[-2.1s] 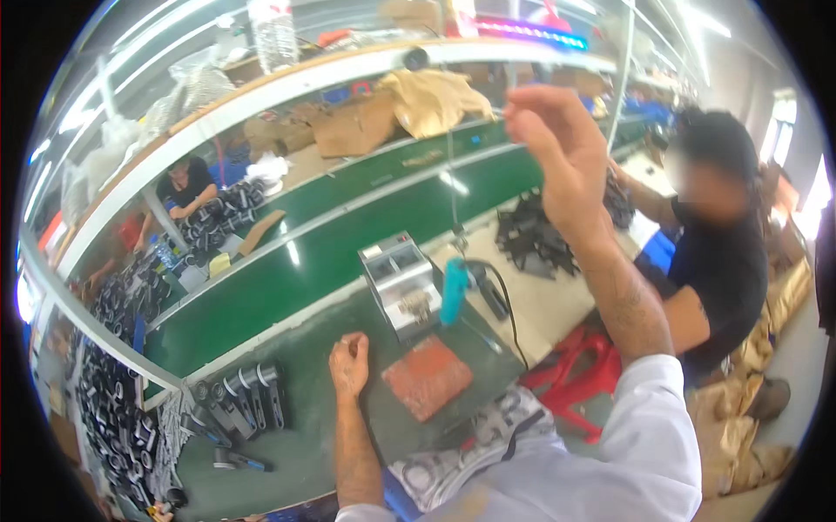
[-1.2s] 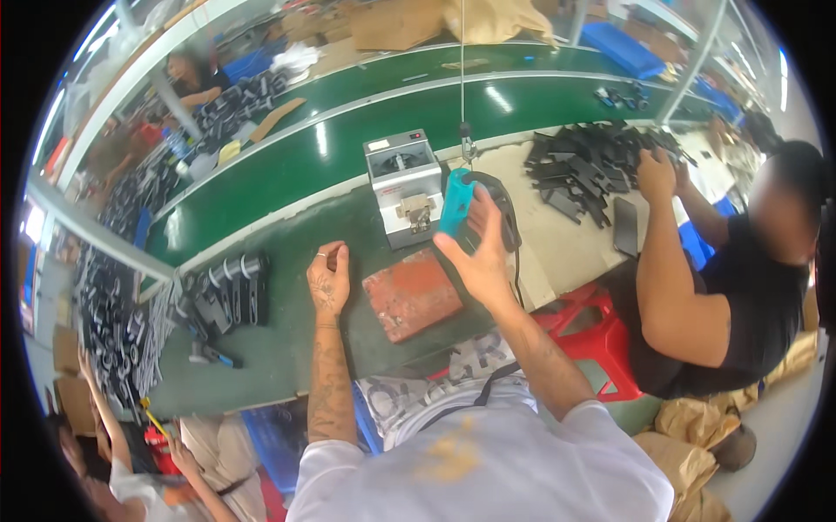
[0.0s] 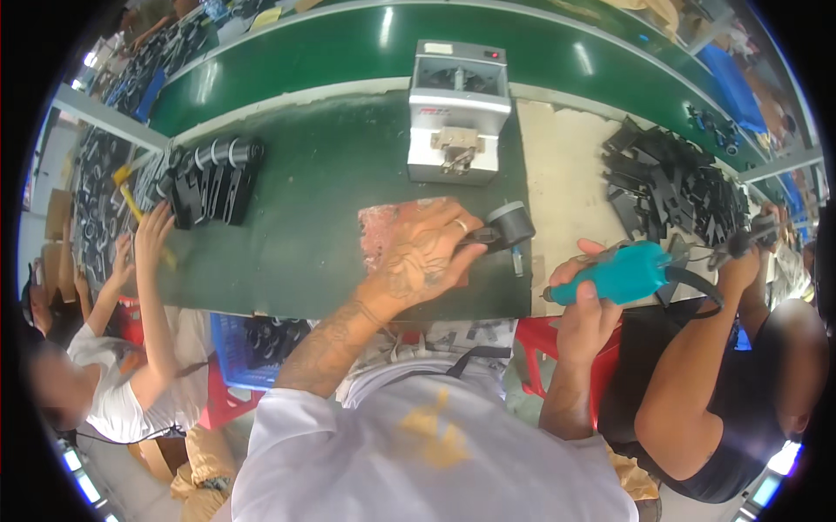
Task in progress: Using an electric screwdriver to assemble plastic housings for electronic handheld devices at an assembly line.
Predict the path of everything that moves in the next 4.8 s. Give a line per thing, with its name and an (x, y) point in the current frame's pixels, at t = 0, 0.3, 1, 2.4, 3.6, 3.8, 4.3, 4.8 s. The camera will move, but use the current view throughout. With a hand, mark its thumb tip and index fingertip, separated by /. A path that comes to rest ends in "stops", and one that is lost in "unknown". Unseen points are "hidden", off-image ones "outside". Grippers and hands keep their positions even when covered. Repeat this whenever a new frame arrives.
teal electric screwdriver: (619, 275) (610, 217) (504, 101) (527, 126) (529, 185) (521, 185) (567, 219) (613, 270)
black handheld device housing: (494, 232) (471, 229) (458, 229) (458, 225) (455, 230) (456, 228) (468, 246) (455, 247)
left hand: (481, 247)/(477, 223) (461, 246)/(456, 224) (458, 229)/(457, 214) (453, 226)/(453, 216) (447, 225)/(451, 216) (448, 224)/(450, 219) (453, 247)/(456, 230) (432, 253)/(421, 243)
right hand: (587, 276)/(593, 242) (611, 228)/(560, 206) (469, 101)/(466, 109) (495, 119)/(481, 123) (494, 186)/(484, 180) (486, 192)/(484, 194) (532, 228)/(510, 210) (600, 276)/(574, 243)

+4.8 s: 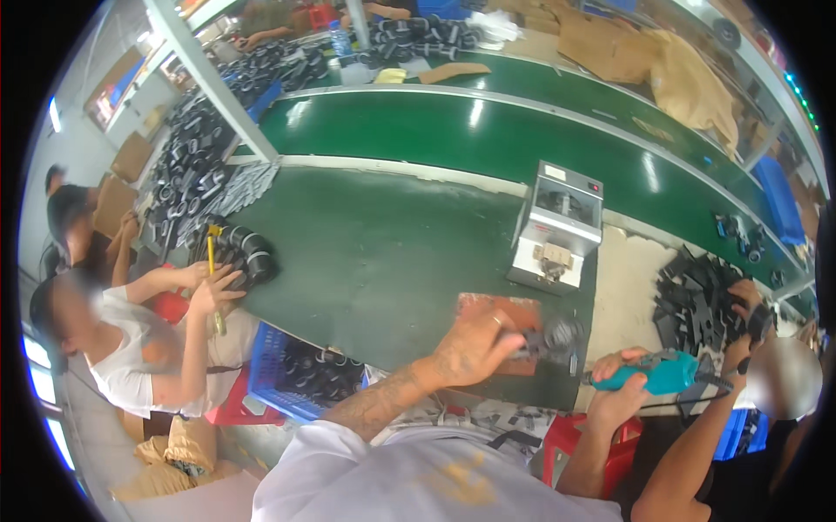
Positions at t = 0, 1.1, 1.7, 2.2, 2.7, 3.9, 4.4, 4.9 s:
teal electric screwdriver: (653, 376) (613, 364) (641, 349) (661, 309) (656, 311) (644, 375) (618, 382) (601, 367)
black handheld device housing: (542, 342) (297, 231) (302, 232) hidden hidden (305, 233) stops
left hand: (517, 343)/(508, 332) (303, 257)/(293, 256) (312, 251)/(292, 248) (318, 243)/(305, 240) (308, 246)/(297, 244) (423, 325)/(411, 294) (505, 369)/(513, 317) (506, 368)/(513, 318)
right hand: (644, 380)/(627, 353) (585, 365)/(592, 350) (612, 347)/(615, 332) (645, 305)/(647, 289) (639, 305)/(639, 286) (616, 370)/(616, 348) (581, 386)/(597, 361) (564, 378)/(578, 352)

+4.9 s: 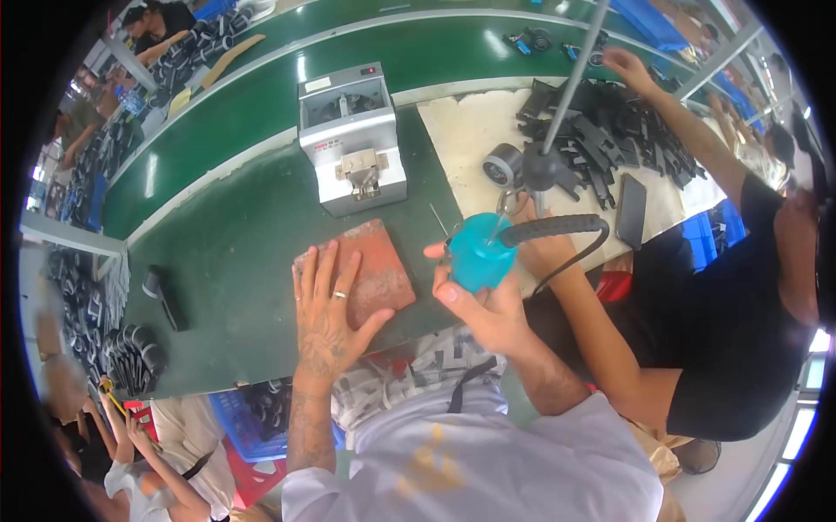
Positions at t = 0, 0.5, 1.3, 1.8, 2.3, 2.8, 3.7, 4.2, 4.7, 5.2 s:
teal electric screwdriver: (481, 253) (530, 274) (560, 232) (411, 98) (383, 101) (415, 142) (401, 126) (376, 102) (432, 171) (456, 169)
black handheld device housing: (512, 180) (519, 179) (397, 239) (371, 258) (366, 254) (372, 253) (373, 251) stops
left hand: (387, 308)/(357, 255) (511, 173)/(496, 170) (417, 271)/(406, 250) (381, 257)/(383, 234) (383, 254)/(382, 235) (379, 255)/(379, 231) (381, 253)/(379, 231) (374, 253)/(375, 229) (385, 261)/(381, 234) (391, 260)/(382, 232)
right hand: (441, 291)/(441, 252) (483, 305)/(478, 263) (533, 251)/(508, 215) (368, 114)/(365, 113) (343, 118)/(350, 124) (370, 162)/(365, 159) (358, 141)/(359, 147) (342, 118)/(345, 129) (393, 194)/(385, 178) (435, 188)/(417, 190)

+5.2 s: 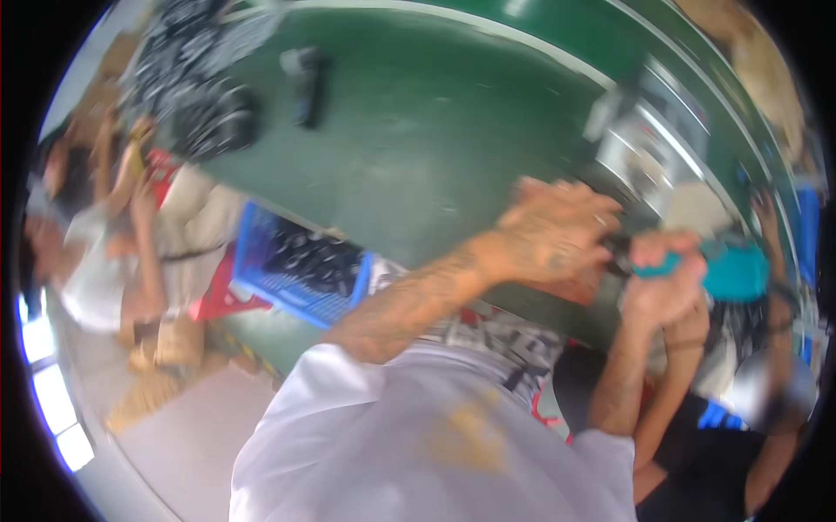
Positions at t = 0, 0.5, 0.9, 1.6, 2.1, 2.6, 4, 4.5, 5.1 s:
teal electric screwdriver: (716, 268) (736, 340) (715, 290) (709, 322) (712, 310) (727, 284) (688, 277) (686, 353) (698, 368)
black handheld device housing: (617, 251) (538, 183) (317, 61) stops
black handheld device housing: hidden (687, 264) (687, 264) (687, 264) (687, 264) (687, 264) (687, 264) (704, 288) (665, 282)
black plastic housing piece: hidden hidden hidden (353, 272) (364, 267) (367, 238) hidden hidden hidden
left hand: (601, 258)/(610, 230) (512, 221)/(509, 192) (356, 138)/(335, 108) (368, 279)/(359, 266) (370, 291)/(365, 277) (366, 272)/(360, 261) (437, 190)/(434, 176) (695, 277)/(690, 264) (640, 290)/(653, 272)
right hand: (695, 261)/(676, 242) (758, 353)/(740, 298) (717, 278)/(710, 248) (706, 313)/(706, 280) (711, 300)/(710, 271) (735, 276)/(727, 245) (646, 267)/(674, 252) (660, 351)/(679, 322) (680, 372)/(694, 337)

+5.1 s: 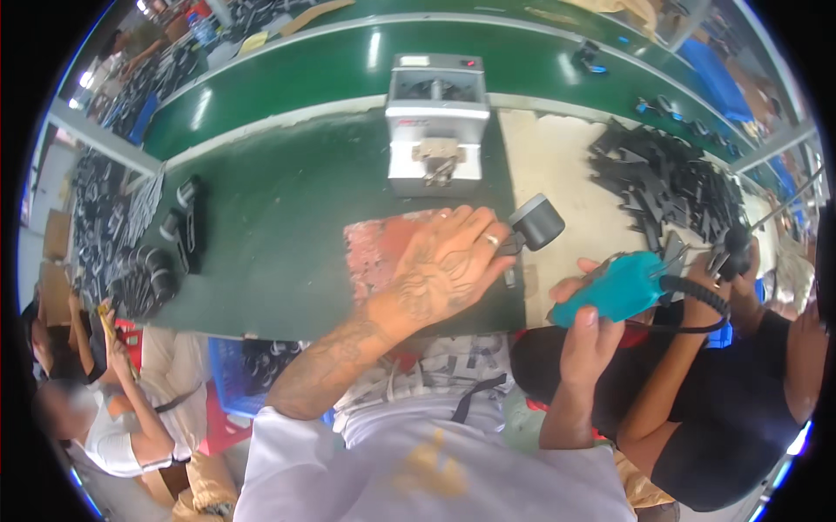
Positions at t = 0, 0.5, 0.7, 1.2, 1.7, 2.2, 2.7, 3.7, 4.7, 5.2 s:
teal electric screwdriver: (614, 290) (582, 162) (520, 96) (483, 94) (512, 141) (502, 149) (493, 89) (515, 182) (605, 319) (594, 335)
black handheld device housing: (520, 232) (461, 245) (459, 246) (452, 240) (453, 240) (446, 242) (450, 239) (452, 240) (305, 207) (206, 204)
left hand: (502, 257)/(500, 233) (447, 257)/(439, 238) (447, 256)/(441, 229) (445, 258)/(439, 219) (444, 258)/(439, 217) (443, 259)/(436, 220) (438, 253)/(437, 221) (433, 251)/(438, 225) (296, 238)/(284, 221) (527, 236)/(510, 212)
right hand: (585, 309)/(592, 262) (550, 160)/(513, 152) (476, 90)/(461, 103) (440, 98)/(437, 111) (463, 147)/(454, 148) (462, 154)/(457, 167) (449, 90)/(444, 99) (467, 191)/(462, 186) (597, 340)/(552, 290) (558, 362)/(544, 300)

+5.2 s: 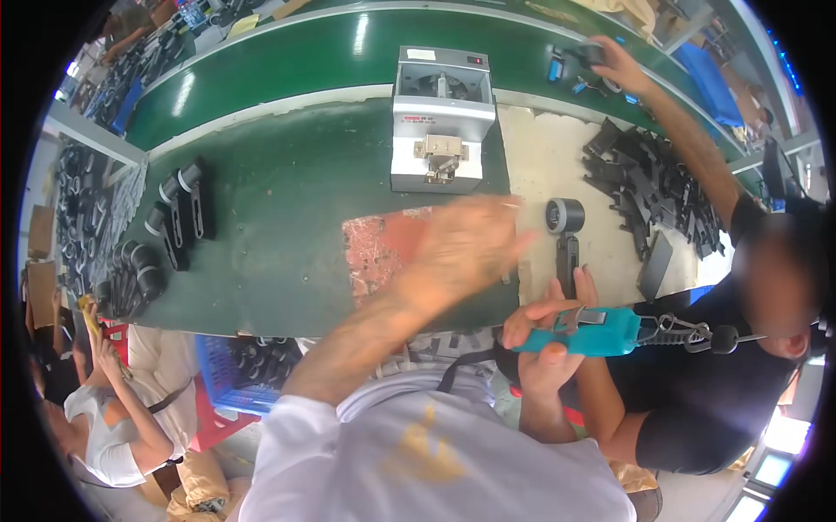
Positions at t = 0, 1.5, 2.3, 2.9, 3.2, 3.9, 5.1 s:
teal electric screwdriver: (588, 331) (547, 221) (557, 218) (509, 105) (494, 101) (518, 149) (569, 192)
black handheld device housing: (566, 238) (452, 257) (454, 259) (450, 233) (448, 231) (446, 235) (450, 240)
left hand: (521, 235)/(505, 211) (451, 272)/(435, 256) (450, 268)/(444, 246) (440, 235)/(439, 217) (438, 232)/(440, 218) (432, 230)/(436, 220) (431, 259)/(436, 227)
right hand: (559, 357)/(540, 298) (520, 248)/(485, 189) (532, 241)/(492, 187) (464, 104)/(454, 104) (452, 104)/(447, 113) (474, 153)/(461, 151) (555, 192)/(511, 176)

